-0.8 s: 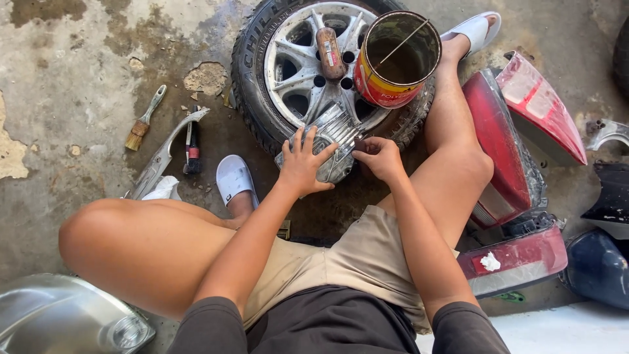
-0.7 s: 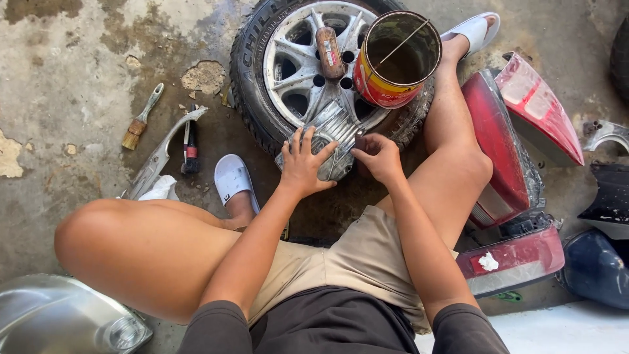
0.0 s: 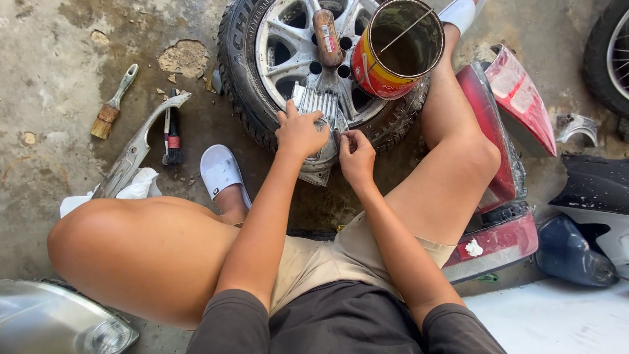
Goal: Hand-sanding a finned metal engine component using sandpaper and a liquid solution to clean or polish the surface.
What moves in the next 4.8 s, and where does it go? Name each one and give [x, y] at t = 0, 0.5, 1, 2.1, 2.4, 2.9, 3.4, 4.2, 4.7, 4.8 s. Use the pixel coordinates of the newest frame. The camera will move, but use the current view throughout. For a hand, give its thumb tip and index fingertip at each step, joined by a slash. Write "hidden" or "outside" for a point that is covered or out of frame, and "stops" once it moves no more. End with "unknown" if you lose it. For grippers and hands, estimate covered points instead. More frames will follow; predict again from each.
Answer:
small dark sandpaper piece: [347, 140] [349, 138] [354, 141] [343, 144] [347, 118] hidden hidden hidden hidden hidden
right hand: [344, 138]/[342, 136] [341, 138]/[350, 138] [348, 148]/[348, 136] [336, 144]/[344, 139] [337, 117]/[353, 104] [342, 116]/[346, 97] [342, 113]/[347, 93] [340, 131]/[345, 110] [339, 137]/[346, 114] [340, 119]/[349, 98]

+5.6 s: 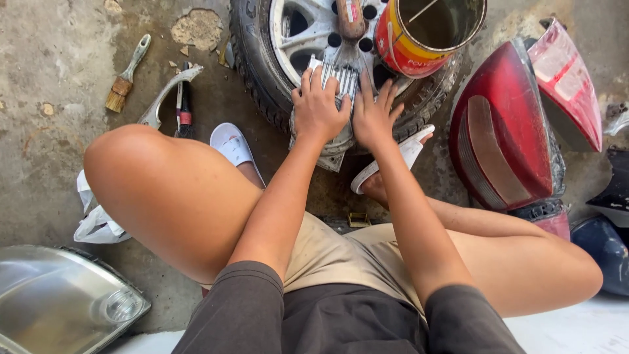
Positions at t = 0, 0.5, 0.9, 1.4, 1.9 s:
right hand: [357, 95]/[366, 72] [361, 84]/[368, 65] [359, 79]/[366, 61] [346, 107]/[358, 83] [357, 122]/[366, 102]

